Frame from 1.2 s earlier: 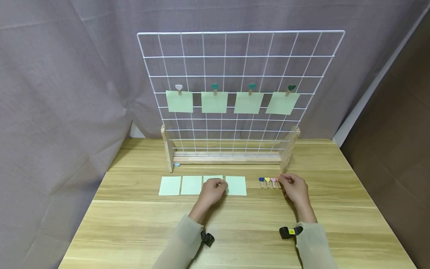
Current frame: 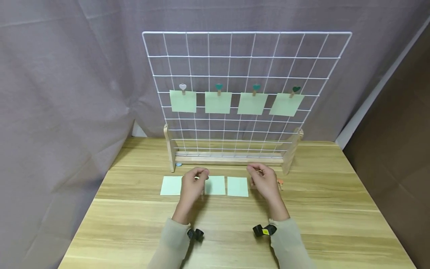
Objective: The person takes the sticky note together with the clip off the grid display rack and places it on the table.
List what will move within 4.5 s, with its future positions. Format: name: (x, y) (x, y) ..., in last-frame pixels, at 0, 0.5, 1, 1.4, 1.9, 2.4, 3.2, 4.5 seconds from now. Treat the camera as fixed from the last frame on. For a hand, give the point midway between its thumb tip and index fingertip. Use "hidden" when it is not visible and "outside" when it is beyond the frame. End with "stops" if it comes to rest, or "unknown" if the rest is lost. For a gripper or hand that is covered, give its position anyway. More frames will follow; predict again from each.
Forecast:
left hand: (215, 171) (205, 165) (199, 155) (194, 147) (189, 137) (187, 131) (182, 121) (179, 108)
right hand: (254, 166) (238, 158) (227, 145) (222, 140) (214, 131) (209, 125) (201, 108) (191, 85)

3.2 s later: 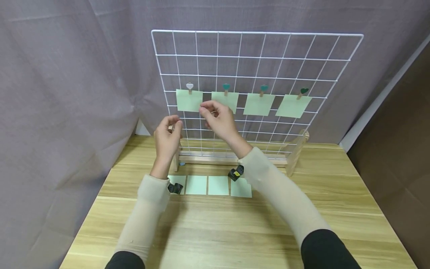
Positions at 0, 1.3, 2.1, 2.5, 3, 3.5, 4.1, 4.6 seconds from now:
left hand: (187, 120) (185, 108) (188, 104) (188, 105) (187, 105) (187, 105) (185, 106) (182, 110)
right hand: (207, 108) (198, 84) (196, 85) (195, 85) (196, 85) (195, 84) (199, 84) (204, 88)

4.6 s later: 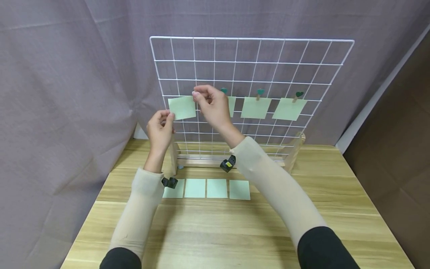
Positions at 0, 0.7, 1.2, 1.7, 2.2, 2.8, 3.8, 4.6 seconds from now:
light green sticky note: (182, 108) (179, 115) (182, 123) (185, 129) (184, 136) (184, 143) (182, 152) (181, 161)
white heart wooden clip: (195, 96) (208, 103) (221, 110) (238, 117) (245, 127) (248, 135) (254, 149) (262, 156)
left hand: (180, 114) (177, 121) (180, 128) (184, 134) (183, 140) (183, 148) (181, 156) (180, 166)
right hand: (201, 92) (215, 100) (228, 106) (246, 114) (253, 123) (256, 133) (262, 146) (270, 152)

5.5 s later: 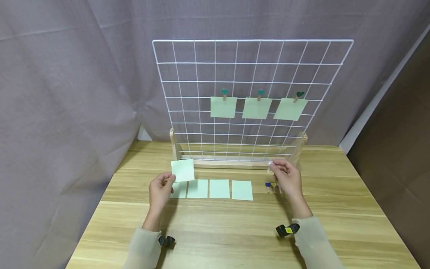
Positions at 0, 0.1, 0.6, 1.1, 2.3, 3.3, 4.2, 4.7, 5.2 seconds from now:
light green sticky note: (183, 170) (183, 171) (182, 176) (185, 178) (182, 184) (180, 191) (176, 199) (176, 201) (173, 207)
white heart wooden clip: (269, 167) (269, 167) (268, 174) (267, 181) (268, 186) (268, 190) stops
left hand: (182, 175) (182, 175) (182, 180) (184, 182) (181, 188) (179, 195) (175, 201) (174, 203) (170, 208)
right hand: (278, 163) (277, 164) (277, 171) (275, 177) (276, 182) (276, 185) (276, 188) stops

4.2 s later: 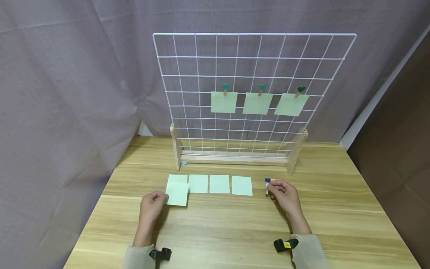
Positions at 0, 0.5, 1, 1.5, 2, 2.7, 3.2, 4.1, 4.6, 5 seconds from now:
light green sticky note: (177, 194) (176, 195) (173, 201) stops
left hand: (175, 196) (174, 198) (171, 202) (168, 205) (168, 208) (168, 209) (169, 210) (173, 200) (177, 195) (179, 195)

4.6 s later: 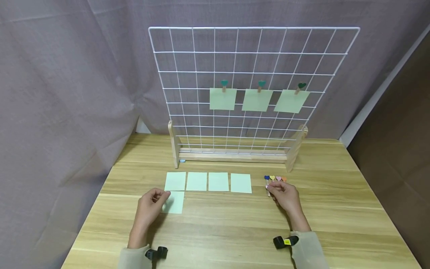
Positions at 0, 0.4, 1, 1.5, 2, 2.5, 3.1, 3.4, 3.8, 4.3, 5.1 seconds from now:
left hand: (176, 194) (177, 194) (180, 194) (183, 187) (187, 173) (190, 162) (195, 152) (195, 148) (197, 142) (200, 135) (205, 127)
right hand: (275, 185) (275, 185) (275, 184) (274, 180) (270, 171) (263, 160) (258, 147) (257, 142) (254, 135) (251, 127) (247, 118)

